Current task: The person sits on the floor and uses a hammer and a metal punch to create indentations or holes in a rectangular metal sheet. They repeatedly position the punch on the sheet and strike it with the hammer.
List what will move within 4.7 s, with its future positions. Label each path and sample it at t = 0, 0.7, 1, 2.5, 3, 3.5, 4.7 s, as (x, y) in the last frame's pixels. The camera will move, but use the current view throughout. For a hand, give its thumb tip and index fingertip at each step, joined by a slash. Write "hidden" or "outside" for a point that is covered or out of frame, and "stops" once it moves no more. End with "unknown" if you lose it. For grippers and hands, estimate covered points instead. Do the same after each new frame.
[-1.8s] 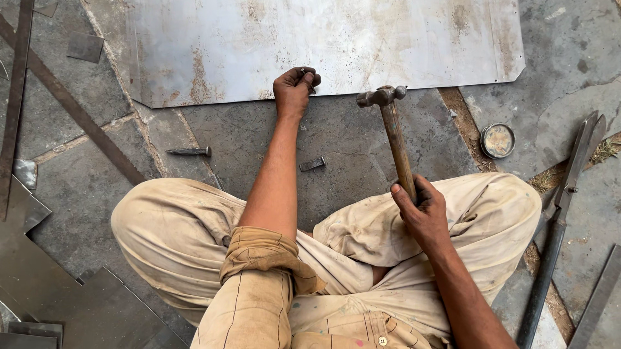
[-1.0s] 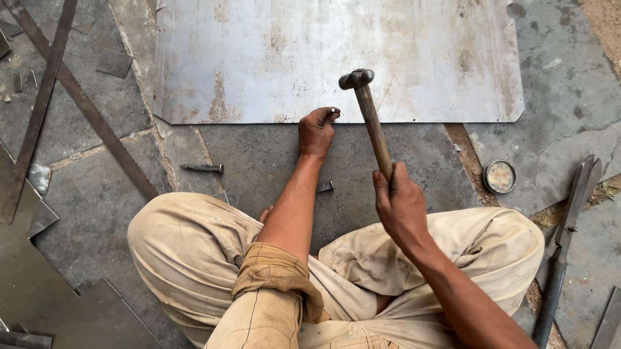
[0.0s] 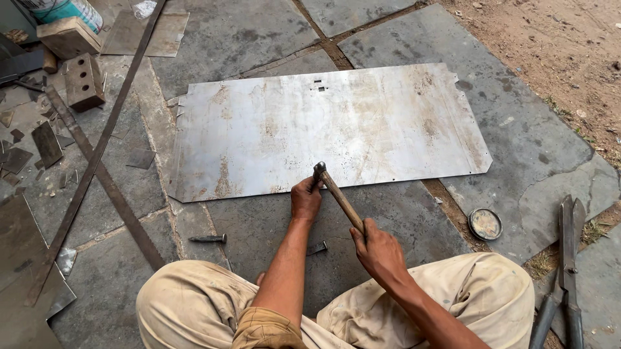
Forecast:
ball-peen hammer with wooden handle: (341, 199) (368, 201) (370, 199) (380, 194) (377, 193) (397, 211) (373, 218)
large notched rectangular metal sheet: (328, 131) (328, 131) (328, 131) (374, 116) (368, 117) (373, 113) (355, 131)
thin nail-like metal punch: (315, 181) (313, 177) (313, 175) hidden hidden (267, 156) hidden
left hand: (319, 182)/(321, 181) (322, 181)/(324, 179) (316, 174)/(319, 173) (262, 184)/(258, 195) (256, 191)/(255, 195) (280, 151)/(282, 154) (293, 180)/(282, 189)
right hand: (354, 232)/(364, 240) (370, 224)/(380, 231) (371, 223)/(379, 236) (379, 212)/(377, 224) (377, 212)/(375, 224) (392, 221)/(386, 238) (372, 227)/(371, 244)

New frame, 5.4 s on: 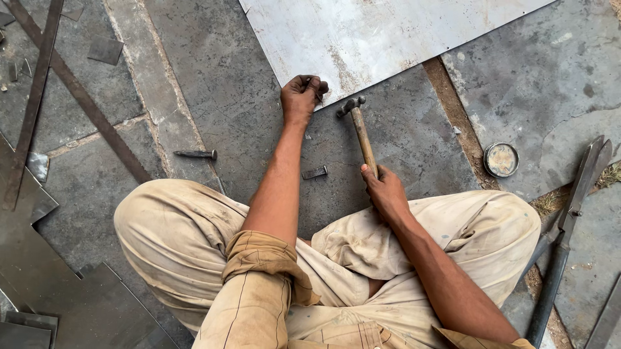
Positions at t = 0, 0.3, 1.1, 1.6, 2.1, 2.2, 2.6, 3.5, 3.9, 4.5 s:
ball-peen hammer with wooden handle: (365, 143) (365, 142) (452, 153) (356, 127) (376, 114) (376, 114) (374, 115) (384, 115) (358, 142) (360, 143)
large notched rectangular metal sheet: (383, 29) (383, 29) (383, 29) (383, 29) (383, 29) (383, 29) (383, 29) (428, 29) (417, 30) (399, 28)
left hand: (318, 76)/(318, 74) (319, 77)/(319, 77) (333, 96)/(336, 92) (332, 98)/(333, 96) (325, 88)/(325, 91) (328, 85)/(327, 90) (322, 97)/(323, 96) (225, 95)/(225, 105) (248, 101)/(247, 117) (222, 114)/(227, 126)
right hand: (363, 165)/(368, 183) (364, 164)/(366, 182) (389, 159)/(396, 160) (363, 160)/(377, 165) (377, 138)/(387, 148) (377, 139)/(385, 147) (373, 140)/(377, 155) (379, 136)/(378, 151) (360, 159)/(360, 172) (361, 160)/(360, 175)

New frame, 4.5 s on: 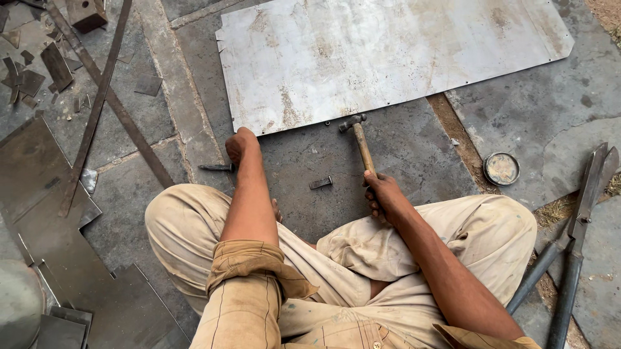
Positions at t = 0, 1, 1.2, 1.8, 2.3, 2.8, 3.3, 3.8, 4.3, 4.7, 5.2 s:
ball-peen hammer with wooden handle: (365, 155) (359, 153) (356, 148) (356, 147) (356, 148) (428, 134) (340, 130) (372, 132) (351, 198) (341, 261) (341, 261)
large notched rectangular metal sheet: (386, 50) (372, 54) (372, 54) (372, 54) (372, 54) (372, 54) (372, 54) (372, 54) (372, 54) (368, 58) (400, 75)
thin nail-like metal punch: hidden (292, 109) (300, 111) (319, 107) (319, 106) (332, 112) (331, 115) (304, 97) (276, 78) hidden hidden
left hand: (240, 133)/(245, 143) (288, 100)/(287, 98) (300, 100)/(297, 100) (325, 104)/(325, 102) (327, 106)/(327, 106) (333, 115)/(338, 113) (337, 116)/(335, 116) (337, 117)/(340, 116) (282, 85)/(281, 80) (244, 92)/(231, 108) (307, 126)/(301, 136)
right hand: (365, 171)/(365, 185) (365, 174)/(374, 186) (366, 174)/(379, 185) (371, 176)/(381, 194) (375, 185)/(385, 203) (401, 163)/(405, 164) (368, 166)/(382, 173) (375, 160)/(382, 171) (368, 213)/(371, 229) (352, 222)/(363, 230) (387, 156)/(367, 156)

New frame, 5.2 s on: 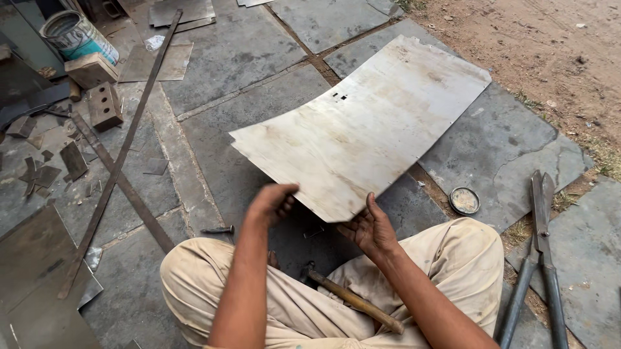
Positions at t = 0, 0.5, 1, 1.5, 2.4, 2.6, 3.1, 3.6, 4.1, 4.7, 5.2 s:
ball-peen hammer with wooden handle: (352, 299) (352, 299) (352, 299) (352, 299) (335, 289) (339, 293) (319, 195) (311, 199) (330, 189) (336, 176) (339, 167)
large notched rectangular metal sheet: (367, 131) (367, 134) (285, 79) (284, 96) (302, 135) stops
short flat steel chisel: (312, 232) (312, 232) (312, 232) hidden hidden (313, 194) (273, 169) (274, 168) (284, 171) (288, 174) (290, 175)
left hand: (297, 183)/(293, 191) (309, 176)/(302, 196) (296, 148)/(297, 160) (333, 160)/(339, 168) (322, 227)/(322, 223) (317, 198)/(315, 197) (288, 165)/(284, 167) (286, 164)/(284, 166) (295, 171)/(291, 168) (296, 177)/(295, 171) (298, 180)/(297, 173)
right hand: (370, 198)/(353, 203) (383, 209)/(376, 210) (387, 142)/(358, 144) (315, 215)/(319, 204) (351, 305)/(352, 285) (355, 309)/(360, 291) (350, 228)/(349, 201) (343, 224)/(338, 200) (347, 219)/(351, 199) (352, 213)/(358, 190) (358, 207)/(365, 190)

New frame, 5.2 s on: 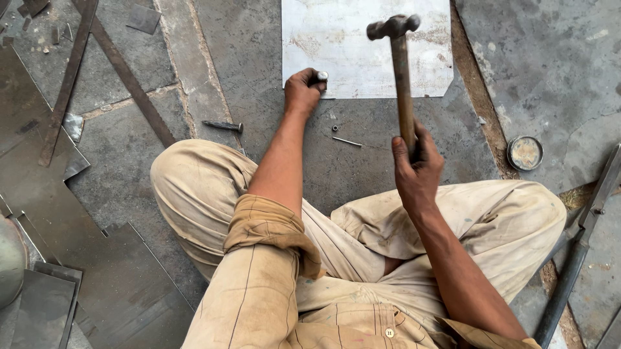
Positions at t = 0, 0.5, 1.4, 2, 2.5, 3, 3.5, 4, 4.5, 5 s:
ball-peen hammer with wooden handle: (404, 89) (361, 116) (476, 69) (365, 120) (432, 84) (371, 98) (394, 111) (449, 111) (388, 94) (366, 102)
right hand: (396, 140)/(410, 120) (374, 144)/(383, 145) (438, 145)/(443, 142) (371, 156)/(381, 166) (419, 151)/(422, 156) (376, 141)/(387, 145) (392, 154)/(399, 167) (392, 140)/(395, 148) (388, 142)/(398, 161) (368, 139)/(379, 153)

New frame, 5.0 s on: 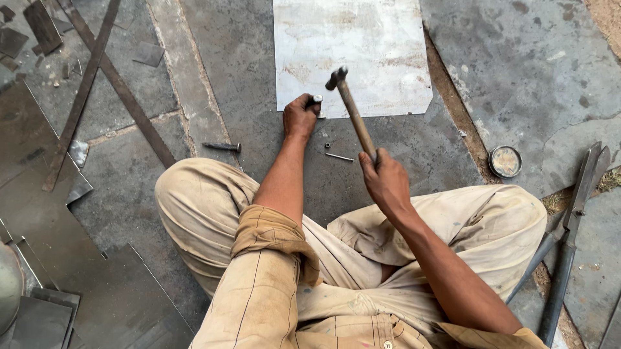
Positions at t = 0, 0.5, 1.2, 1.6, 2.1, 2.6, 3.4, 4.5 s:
ball-peen hammer with wooden handle: (356, 119) (427, 100) (379, 135) (379, 135) (373, 137) stops
large notched rectangular metal sheet: (350, 44) (350, 44) (350, 44) (354, 33) (352, 45) (350, 43) outside outside
short flat steel chisel: (315, 100) (317, 101) (298, 144) (304, 147) (304, 147) (304, 147) (304, 147) hidden
left hand: (317, 106)/(319, 101) (318, 106)/(320, 102) (295, 127)/(287, 124) (314, 119)/(312, 105) (300, 105)/(309, 104) (313, 115)/(310, 101) (314, 100)/(316, 102) (315, 108)/(316, 105)
right hand: (360, 152)/(371, 166) (382, 142)/(388, 147) (380, 160)/(380, 175) (379, 160)/(377, 176) (375, 164)/(373, 178) stops

